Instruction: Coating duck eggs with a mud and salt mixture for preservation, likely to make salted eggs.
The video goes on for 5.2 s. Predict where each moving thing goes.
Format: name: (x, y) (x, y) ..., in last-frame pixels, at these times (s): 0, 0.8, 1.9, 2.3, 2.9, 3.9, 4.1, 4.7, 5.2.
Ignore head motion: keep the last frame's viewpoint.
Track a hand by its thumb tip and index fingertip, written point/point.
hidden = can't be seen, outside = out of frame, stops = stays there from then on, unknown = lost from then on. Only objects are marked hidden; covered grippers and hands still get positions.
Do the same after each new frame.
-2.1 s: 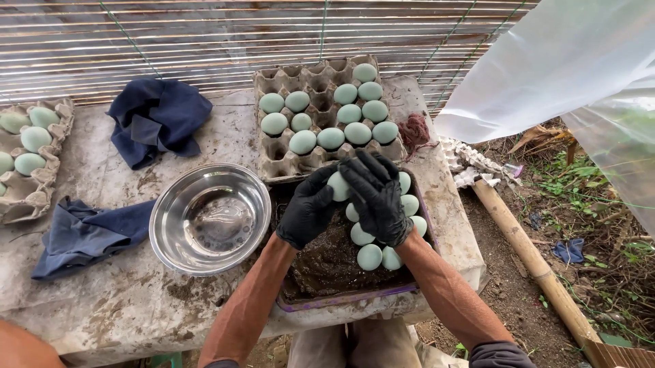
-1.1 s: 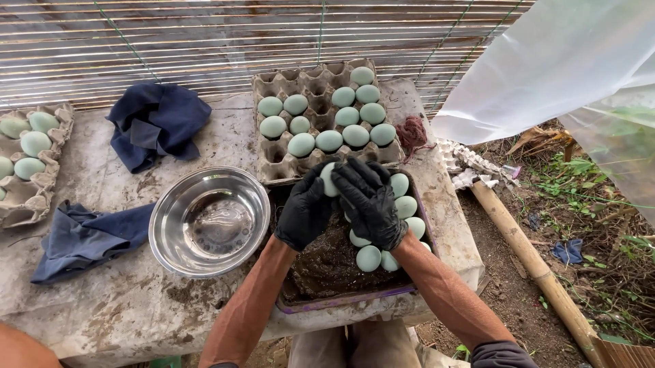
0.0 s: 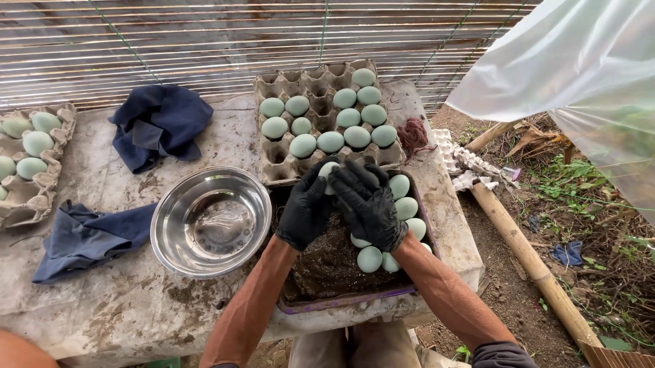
left hand: (325, 172)/(332, 156) (328, 174)/(332, 157) (327, 175)/(333, 159) (326, 173)/(332, 156) (325, 176)/(331, 158) (331, 181)/(336, 161) (329, 185)/(336, 167) (314, 173)/(325, 161) (317, 173)/(326, 157)
right hand: (338, 201)/(327, 177) (333, 202)/(322, 180) (345, 196)/(333, 171) (337, 208)/(325, 185) (345, 196)/(336, 172) (343, 200)/(331, 178) (351, 193)/(340, 169) (338, 225)/(319, 200) (341, 207)/(330, 185)

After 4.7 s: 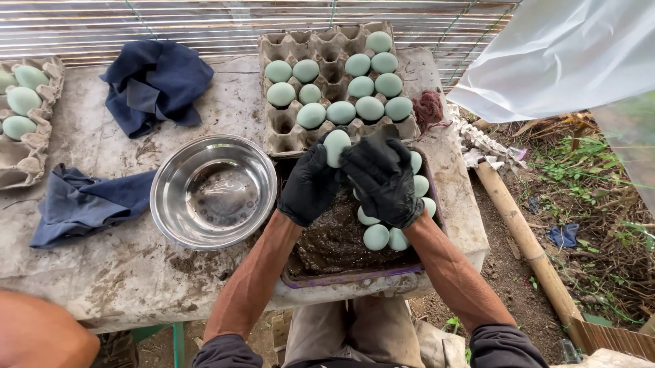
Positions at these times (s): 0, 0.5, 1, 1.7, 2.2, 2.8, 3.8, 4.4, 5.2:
small dark gray scouring pad: (379, 143) (377, 148) (374, 141) (365, 147) (375, 147) (377, 143) (373, 143) (370, 139) (375, 153)
right hand: (346, 200)/(328, 173) (352, 182)/(342, 158) (351, 171)/(346, 143) (352, 183)/(341, 157) (353, 198)/(337, 170) (350, 190)/(339, 157) (358, 170)/(348, 147) (366, 160)/(355, 137) (344, 187)/(331, 166)

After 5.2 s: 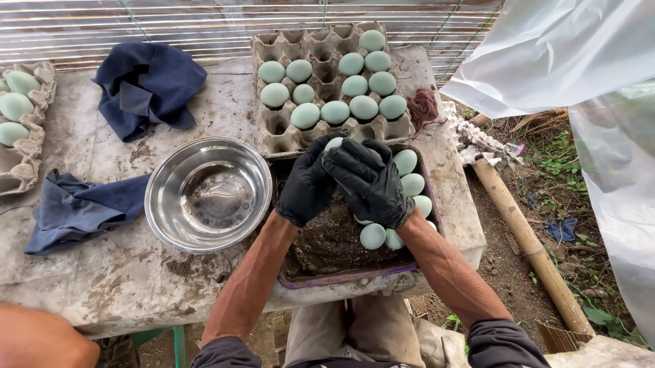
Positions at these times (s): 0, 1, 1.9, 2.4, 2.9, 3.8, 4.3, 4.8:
left hand: (330, 148)/(339, 132) (330, 151)/(332, 127) (323, 147)/(330, 130) (314, 145)/(327, 140) (314, 143)/(324, 124) (328, 151)/(328, 127) (339, 154)/(337, 131) (329, 149)/(338, 134)
right hand: (338, 186)/(324, 166) (347, 174)/(337, 148) (340, 175)/(326, 148) (337, 197)/(319, 171) (350, 181)/(336, 153) (348, 170)/(337, 145) (340, 182)/(326, 155) (342, 192)/(323, 167)

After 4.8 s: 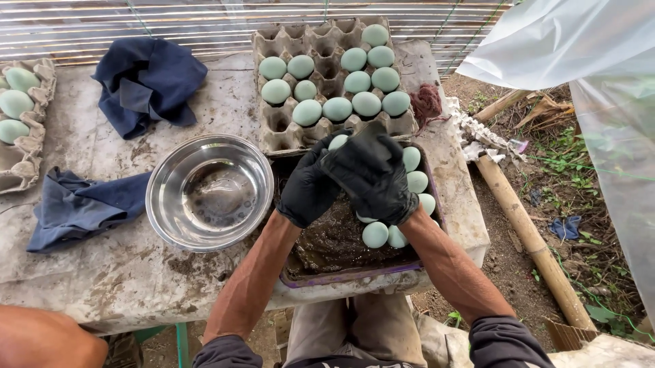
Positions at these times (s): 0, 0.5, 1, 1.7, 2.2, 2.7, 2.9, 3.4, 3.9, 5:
pale blue-green duck egg: (339, 144) (341, 153) (335, 146) (342, 152) (331, 140) (332, 145) (332, 141) (336, 142) (339, 142) (347, 156)
left hand: (332, 147)/(341, 132) (335, 149)/(342, 127) (329, 145)/(334, 124) (339, 150)/(341, 127) (322, 140)/(328, 125) (327, 142)/(332, 125) (325, 144)/(328, 128) (337, 152)/(329, 122) (343, 156)/(335, 125) (357, 165)/(351, 136)
right hand: (344, 190)/(326, 166) (358, 171)/(346, 144) (347, 178)/(337, 150) (354, 164)/(345, 138) (343, 191)/(325, 162) (351, 176)/(344, 146) (345, 180)/(334, 151) (353, 178)/(341, 150) (351, 178)/(336, 150) (352, 166)/(341, 142)

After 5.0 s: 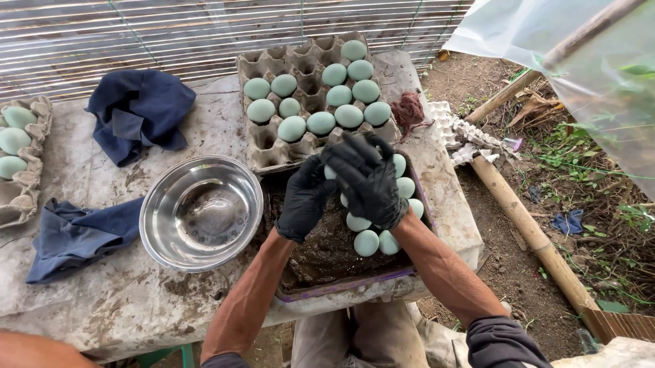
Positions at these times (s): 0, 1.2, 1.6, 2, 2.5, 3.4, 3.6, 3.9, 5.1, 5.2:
pale blue-green duck egg: (331, 170) (316, 154) (320, 157) (324, 164) (320, 165) (320, 164) (321, 168) (317, 165) (314, 157) (316, 159)
small dark gray scouring pad: (360, 146) (351, 156) (351, 158) (356, 159) (358, 160) (359, 156) (360, 155) (360, 156) (354, 160) (353, 154)
left hand: (341, 178)/(334, 149) (311, 160)/(309, 138) (312, 159)/(316, 138) (317, 161)/(327, 143) (315, 159)/(326, 142) (318, 159)/(325, 145) (315, 160)/(324, 146) (313, 160)/(316, 142) (314, 158)/(314, 139) (315, 158)/(313, 138)
right hand: (335, 179)/(322, 157) (368, 162)/(346, 152) (337, 210)/(314, 182) (335, 204)/(318, 176) (333, 193)/(320, 168) (338, 193)/(322, 168) (339, 195)/(323, 168) (339, 193)/(323, 166) (331, 191)/(317, 169) (334, 187)/(321, 165)

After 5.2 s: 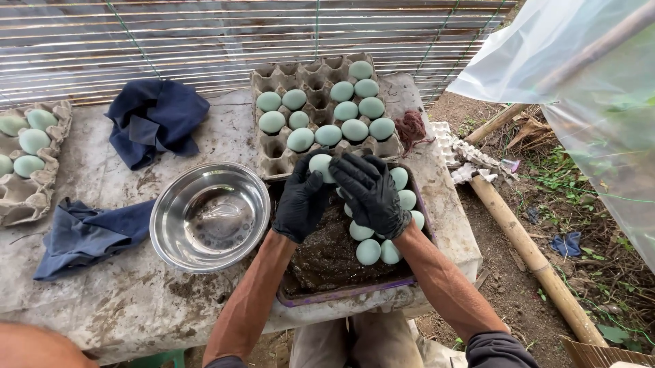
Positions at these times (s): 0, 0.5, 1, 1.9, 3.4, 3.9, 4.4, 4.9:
left hand: (321, 166)/(319, 147) (318, 165)/(318, 146) (317, 162)/(317, 145) (315, 162)/(315, 147) (316, 161)/(315, 145) (307, 159)/(313, 147) (316, 165)/(333, 163) (320, 166)/(325, 148)

